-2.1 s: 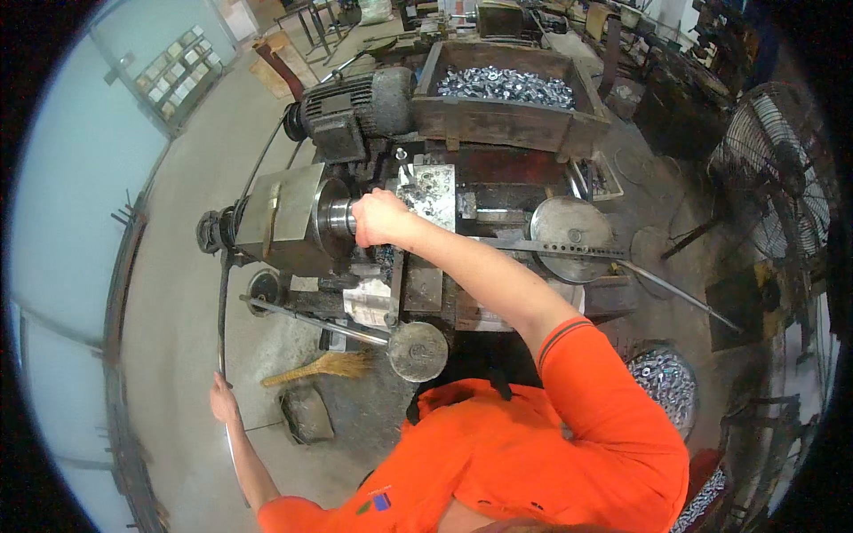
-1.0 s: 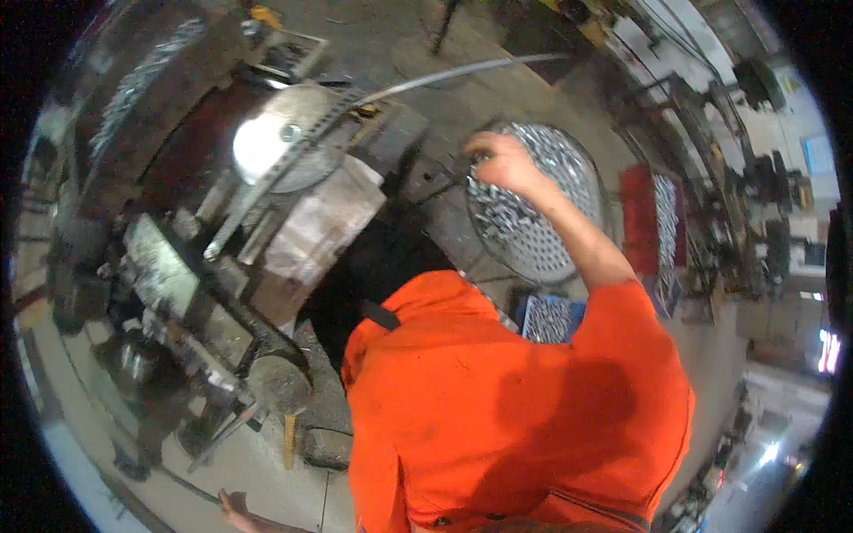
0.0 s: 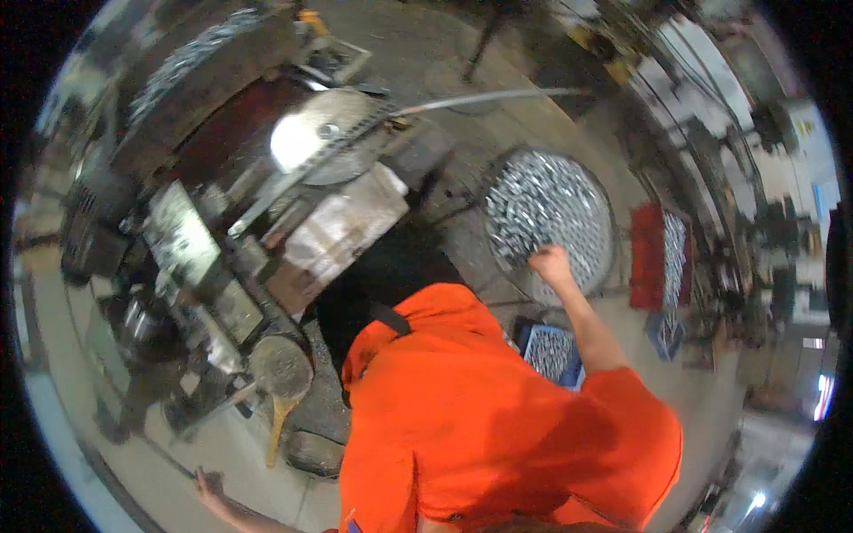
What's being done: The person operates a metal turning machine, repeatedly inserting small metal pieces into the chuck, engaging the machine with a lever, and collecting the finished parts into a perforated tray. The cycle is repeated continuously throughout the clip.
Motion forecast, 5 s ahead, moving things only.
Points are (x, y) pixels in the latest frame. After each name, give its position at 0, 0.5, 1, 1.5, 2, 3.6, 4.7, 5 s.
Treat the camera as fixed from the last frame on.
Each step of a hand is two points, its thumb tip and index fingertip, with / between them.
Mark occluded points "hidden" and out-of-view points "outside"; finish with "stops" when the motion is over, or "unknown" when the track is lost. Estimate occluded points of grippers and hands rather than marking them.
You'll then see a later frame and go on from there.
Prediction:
long steel clamping lever: (173, 462) (146, 502) (161, 524) outside outside outside stops
steel feed lever with large disc: (486, 96) (486, 96) (486, 96) (486, 96) (486, 96) (486, 96) (445, 202) (444, 196)
steel tool carriage block: (181, 232) (181, 232) (181, 232) (181, 232) (181, 232) (181, 232) (162, 258) (164, 254)
small shiny metal piece: (538, 252) (550, 237) (381, 149) (160, 288) (153, 286) (156, 293) stops
left hand: (197, 469)/(197, 465) (205, 462)/(212, 464) (207, 457)/(208, 460) (272, 495)/(272, 504) (257, 516)/(254, 518) (250, 401)/(240, 402) (194, 409)/(195, 408) (193, 415)/(197, 414)
right hand: (536, 262)/(538, 264) (552, 245)/(554, 247) (410, 156)/(392, 161) (170, 289)/(165, 285) (156, 295)/(162, 281) (350, 153)/(342, 142) (481, 240)/(485, 232) (484, 235)/(485, 222)

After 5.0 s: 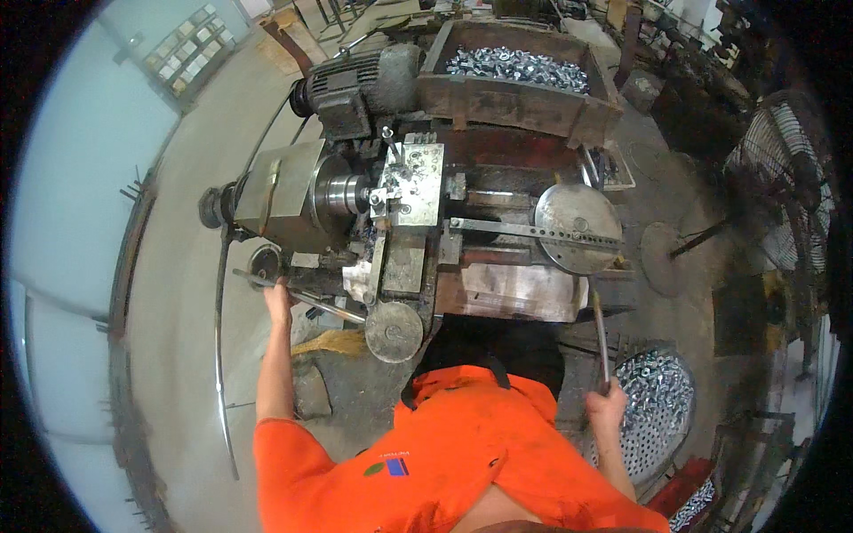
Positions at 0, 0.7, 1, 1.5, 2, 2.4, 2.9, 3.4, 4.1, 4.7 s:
long steel clamping lever: (219, 346) (219, 346) (219, 346) (219, 346) (205, 323) (204, 320) (234, 328) (231, 310) (239, 339) (239, 339)
steel feed lever with large disc: (602, 344) (691, 304) stops
steel tool carriage block: (412, 184) (432, 182) stops
small shiny metal piece: (372, 195) (372, 195) (372, 195) (372, 195) (366, 195) (358, 195) (392, 168) hidden hidden hidden
left hand: (281, 278)/(284, 280) (314, 307)/(306, 310) (339, 308)/(329, 313) (319, 320)/(310, 315) (219, 360)/(213, 363) (217, 350)/(213, 356) (257, 359)/(245, 363) (258, 337)/(240, 326) (350, 269)/(346, 263) (349, 267)/(343, 260)
right hand: (597, 392)/(604, 384) (624, 331)/(643, 305) (599, 352)/(604, 338) (546, 239)/(540, 213) (371, 215)/(375, 202) (365, 215)/(370, 204) (399, 186)/(408, 173) (420, 277)/(391, 250) (606, 347)/(603, 312) (609, 452)/(617, 445)

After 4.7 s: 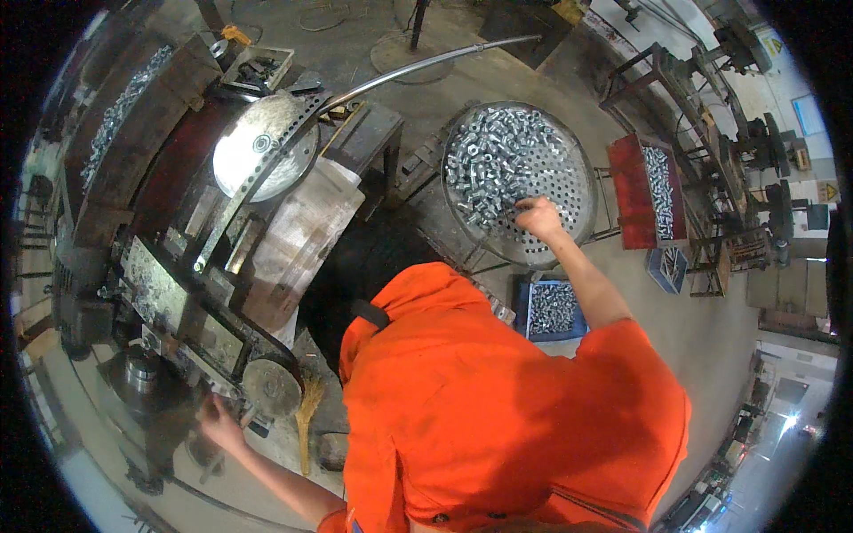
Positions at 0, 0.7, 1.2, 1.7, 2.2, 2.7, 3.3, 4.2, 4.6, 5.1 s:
long steel clamping lever: (233, 509) (233, 509) (233, 509) (233, 509) (265, 515) outside (268, 531) stops
steel feed lever with large disc: (433, 60) (433, 60) (433, 60) (433, 60) (433, 60) (433, 60) (433, 60) (409, 170) (401, 185) (437, 66)
steel tool carriage block: (156, 285) (156, 285) (156, 285) (156, 285) (156, 285) (156, 285) (156, 285) (143, 310) (142, 306) (145, 302)
small shiny metal piece: (520, 208) (534, 196) (479, 106) (146, 328) (151, 334) (146, 319) (153, 337) stops
left hand: (214, 395)/(209, 396) (220, 398)/(215, 397) (217, 397)/(213, 395) (265, 531)/outside (296, 513)/(301, 520) outside (266, 426)/(258, 427) (213, 452)/(217, 449) (211, 450)/(217, 447) (212, 445)/(218, 442)
right hand: (520, 219)/(519, 207) (533, 201)/(536, 204) (486, 131)/(472, 128) (162, 337)/(150, 340) (151, 360)/(149, 344) (146, 351)/(144, 339) (308, 156)/(294, 148) (465, 196)/(467, 191) (456, 218)/(457, 210) (444, 74)/(445, 49)

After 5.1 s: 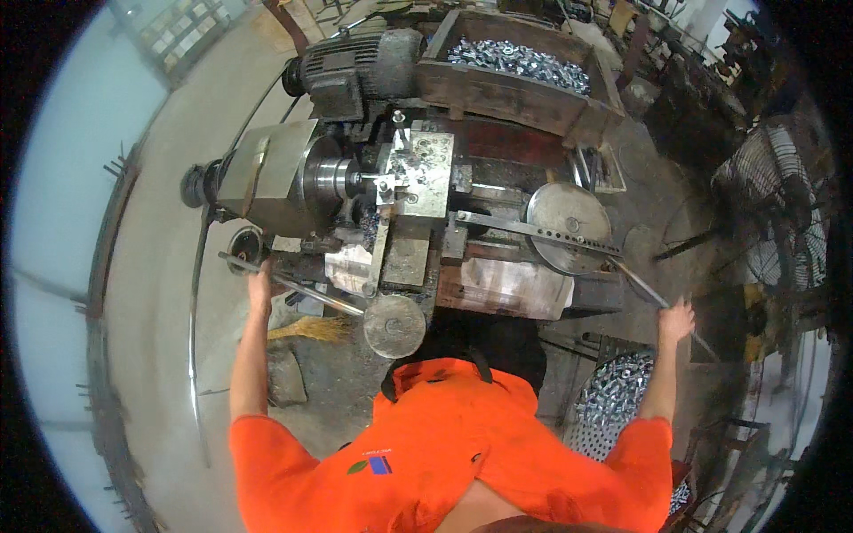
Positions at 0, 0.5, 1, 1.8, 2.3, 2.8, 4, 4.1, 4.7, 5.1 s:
long steel clamping lever: (192, 326) (192, 326) (192, 326) (185, 312) (193, 318) (212, 313) hidden hidden (214, 322) (214, 322)
small shiny metal piece: (360, 177) (360, 177) (360, 177) (367, 176) (352, 179) (403, 142) hidden hidden hidden hidden
small shiny metal piece: hidden hidden hidden hidden hidden hidden hidden (606, 426) (597, 429) (636, 412)
left hand: (264, 259)/(267, 263) (308, 297)/(295, 301) (311, 312)/(299, 306) (188, 341)/(180, 344) (203, 346)/(194, 352) (229, 353)/(221, 359) (320, 259)/(324, 251) (321, 260)/(325, 252) (326, 267)/(325, 259) (335, 269)/(336, 262)
right hand: (662, 314)/(678, 302) (588, 344)/(597, 328) (600, 302)/(600, 285) (362, 194)/(370, 185) (357, 200)/(359, 189) (406, 158)/(413, 150) (604, 438)/(605, 436) (595, 439)/(598, 435) (594, 436)/(597, 435) (624, 422)/(628, 414)

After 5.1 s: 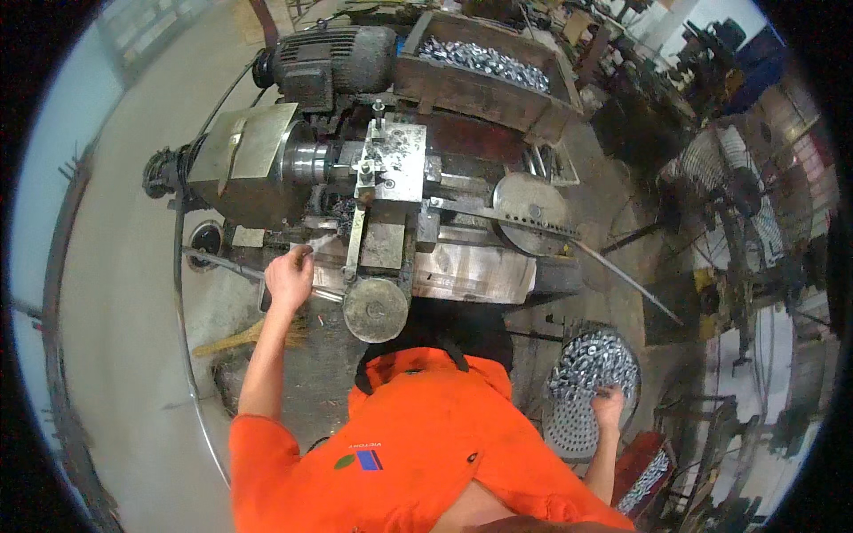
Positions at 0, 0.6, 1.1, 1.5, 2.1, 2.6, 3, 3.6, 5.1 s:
long steel clamping lever: (180, 326) (180, 319) (184, 316) (148, 298) (147, 329) stops
steel feed lever with large disc: (629, 280) (629, 280) (629, 280) (629, 280) (629, 280) (632, 282) (595, 310) (554, 323) (632, 295)
small shiny metal piece: (605, 389) (357, 160) (353, 162) (362, 159) (340, 165) stops
left hand: (307, 257)/(307, 250) (188, 310)/(181, 297) (204, 353)/(191, 353) (141, 350)/(138, 343) (214, 301)/(206, 299) (257, 295)/(251, 288) (220, 252)/(226, 264) (230, 250)/(234, 259) (268, 301)/(256, 297)
right hand: (596, 398)/(598, 390) (383, 190)/(370, 175) (354, 178)/(346, 171) (350, 163)/(363, 163) (412, 171)/(405, 160) (612, 268)/(615, 255) (600, 341)/(607, 333) (547, 373)/(551, 368) (537, 240)/(533, 222)

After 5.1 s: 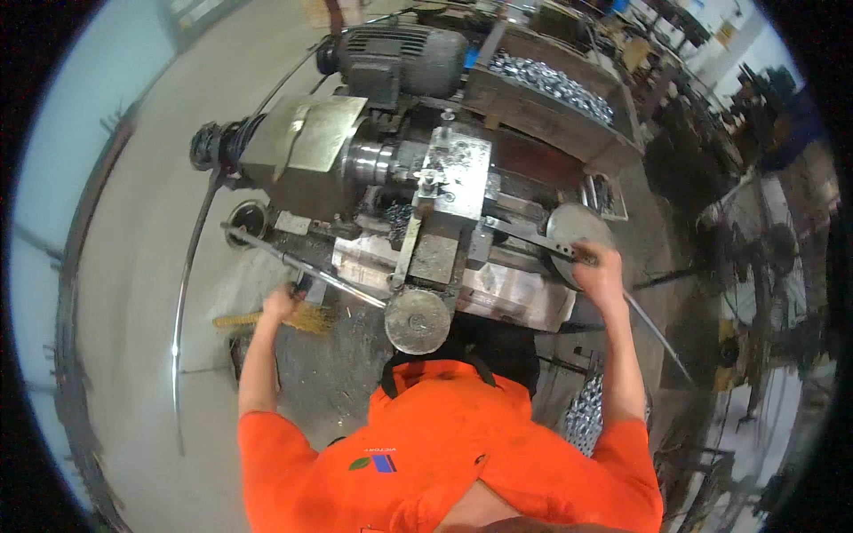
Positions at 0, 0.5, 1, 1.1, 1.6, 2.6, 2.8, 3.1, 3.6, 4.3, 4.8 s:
long steel clamping lever: (180, 300) (182, 294) (211, 282) (216, 283) (219, 278) (242, 256) (242, 256) (242, 256) (242, 256) (242, 256) (218, 302)
small shiny metal piece: hidden hidden hidden hidden hidden (598, 438) (595, 437) (595, 440) (536, 308) (428, 254) (409, 163)
left hand: (301, 290)/(289, 284) (187, 318)/(174, 323) (223, 316)/(211, 326) (231, 318)/(217, 327) (249, 294)/(230, 281) (354, 250)/(356, 233) (349, 247)/(352, 230) (366, 247)/(364, 233) (455, 255)/(460, 270) (389, 261)/(382, 256) (233, 344)/(221, 339)
right hand: (583, 274)/(581, 256) (396, 188)/(401, 180) (397, 191)/(400, 182) (401, 190)/(404, 180) (550, 165)/(548, 131) (589, 447)/(591, 442) (592, 442)/(593, 439) (592, 442)/(592, 443) (545, 354)/(533, 326) (450, 278)/(437, 262) (411, 172)/(413, 169)

